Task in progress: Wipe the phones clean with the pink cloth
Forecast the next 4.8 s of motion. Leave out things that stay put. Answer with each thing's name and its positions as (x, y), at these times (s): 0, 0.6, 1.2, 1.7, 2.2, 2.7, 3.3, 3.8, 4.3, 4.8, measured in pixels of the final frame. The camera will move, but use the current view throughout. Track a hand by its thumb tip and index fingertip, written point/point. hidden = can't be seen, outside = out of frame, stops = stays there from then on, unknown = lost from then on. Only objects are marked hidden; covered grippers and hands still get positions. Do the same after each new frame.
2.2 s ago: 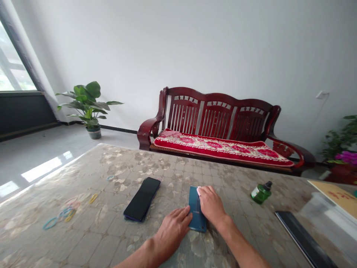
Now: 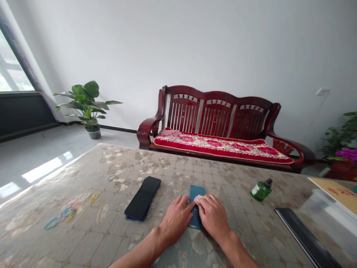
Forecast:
small pink cloth: (197, 199) (196, 196) (193, 198) (195, 193) (196, 190) (200, 199) (199, 194) (199, 195) (199, 190) (197, 189)
left hand: (190, 212)/(197, 205) (188, 209)/(196, 199) (189, 222)/(194, 215) (188, 226)/(195, 219) stops
right hand: (200, 202)/(196, 204) (202, 203)/(191, 199) (198, 201)/(191, 199) (200, 198)/(192, 194) (200, 195)/(194, 192) (203, 196)/(197, 198) (199, 197)/(197, 199) (204, 199)/(196, 198) (203, 193)/(195, 191) (202, 192)/(194, 189)

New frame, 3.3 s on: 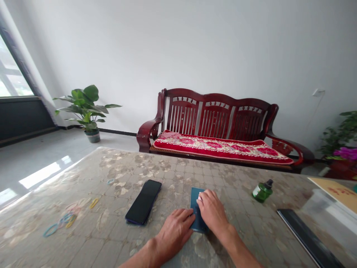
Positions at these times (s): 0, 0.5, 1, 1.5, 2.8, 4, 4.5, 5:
teal-blue smartphone: (197, 210) (198, 210) (198, 210) (198, 210) (197, 210) (194, 203) (197, 217) (198, 219)
small pink cloth: (200, 197) (200, 197) (200, 192) (198, 191) (199, 205) (204, 203) (203, 205) (201, 208)
left hand: (191, 229)/(197, 222) (191, 229)/(196, 222) (191, 228)/(197, 222) (191, 229)/(197, 222) (188, 220)/(196, 217) (179, 211)/(183, 196) (191, 239)/(193, 218) (194, 245)/(199, 233)
right hand: (200, 199)/(198, 201) (205, 201)/(197, 200) (204, 195)/(196, 193) (203, 194)/(194, 191) (205, 210)/(197, 209) (211, 209)/(202, 208) (209, 208)/(200, 205) (207, 212)/(197, 210)

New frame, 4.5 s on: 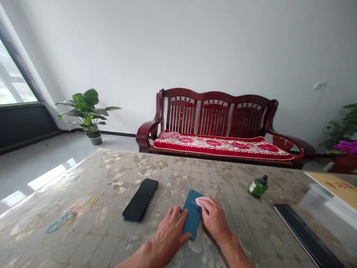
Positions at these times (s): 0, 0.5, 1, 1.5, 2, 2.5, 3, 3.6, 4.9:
small pink cloth: (199, 202) (197, 204) (196, 206) (194, 201) (190, 196) (190, 190) (189, 190) (189, 194) (198, 203)
left hand: (186, 234)/(189, 215) (189, 240)/(194, 229) (190, 240)/(194, 228) (191, 240)/(195, 230) (191, 237)/(194, 228) (191, 237)/(193, 230) (190, 238)/(194, 229) (190, 238)/(194, 229) (183, 227)/(191, 219)
right hand: (205, 205)/(196, 202) (202, 208)/(192, 206) (202, 209)/(192, 208) (197, 203)/(190, 206) (195, 199)/(187, 199) (194, 190)/(188, 194) (193, 192)/(186, 195) (193, 200)/(185, 199) (202, 210)/(193, 207)

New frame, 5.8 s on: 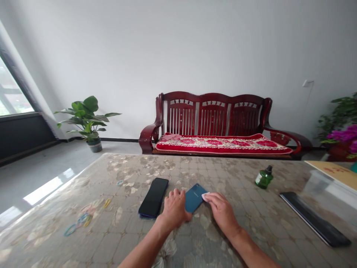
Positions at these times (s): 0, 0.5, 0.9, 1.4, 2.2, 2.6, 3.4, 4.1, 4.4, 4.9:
teal-blue smartphone: (192, 199) (195, 199) (196, 200) (198, 202) (198, 198) (195, 202) (204, 211) stops
small pink cloth: (205, 197) (210, 193) (212, 189) (211, 187) (214, 188) (208, 190) (207, 190) (205, 200) (204, 199) (208, 198)
left hand: (187, 217)/(184, 196) (189, 207)/(188, 198) (192, 201)/(192, 202) (196, 204)/(196, 206) (192, 200)/(191, 202) (189, 200)/(191, 193) (201, 237)/(203, 208) (204, 237)/(204, 212) (204, 233)/(204, 214) (202, 230)/(202, 212)
right hand: (209, 199)/(202, 199) (215, 197)/(208, 194) (218, 195)/(211, 190) (215, 195)/(204, 188) (216, 189)/(210, 186) (210, 190)/(206, 186) (211, 193)/(206, 188) (208, 204)/(200, 203) (207, 204)/(199, 203) (212, 200)/(204, 199)

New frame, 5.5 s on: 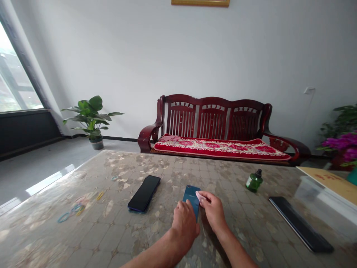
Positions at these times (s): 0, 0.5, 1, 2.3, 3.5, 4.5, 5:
teal-blue smartphone: (191, 203) (187, 200) (183, 198) (190, 204) stops
small pink cloth: (199, 196) (188, 196) (192, 187) (194, 195) (192, 196) (187, 194) (187, 194)
left hand: (195, 223)/(190, 208) (178, 213)/(182, 211) (174, 207)/(177, 210) (181, 226)/(185, 199) (186, 227)/(189, 216) (190, 224)/(191, 219) (190, 225)/(190, 219)
right hand: (199, 195)/(197, 193) (192, 203)/(183, 197) (196, 193)/(188, 187) (198, 198)/(191, 194) (194, 199)/(188, 197) (192, 198)/(184, 196) (191, 198)/(184, 198)

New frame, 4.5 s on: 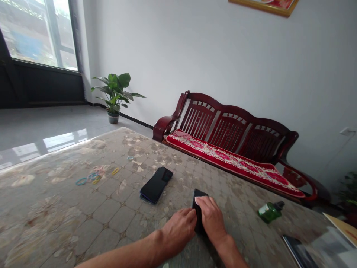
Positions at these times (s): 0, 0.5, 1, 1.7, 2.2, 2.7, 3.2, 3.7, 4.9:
small pink cloth: (198, 199) (198, 200) (203, 198) (202, 203) (201, 201) (200, 196) (197, 192) (196, 193) (203, 194)
left hand: (196, 232)/(198, 227) (196, 234)/(196, 227) (196, 235)/(196, 226) (195, 235)/(196, 225) (193, 233)/(196, 227) (192, 234)/(192, 231) stops
right hand: (203, 206)/(194, 200) (202, 205)/(194, 202) (207, 203)/(198, 199) (207, 208)/(198, 204) (206, 205)/(197, 205) (204, 199)/(197, 201) (201, 195)/(195, 195) (201, 196)/(194, 196) (206, 198)/(199, 197)

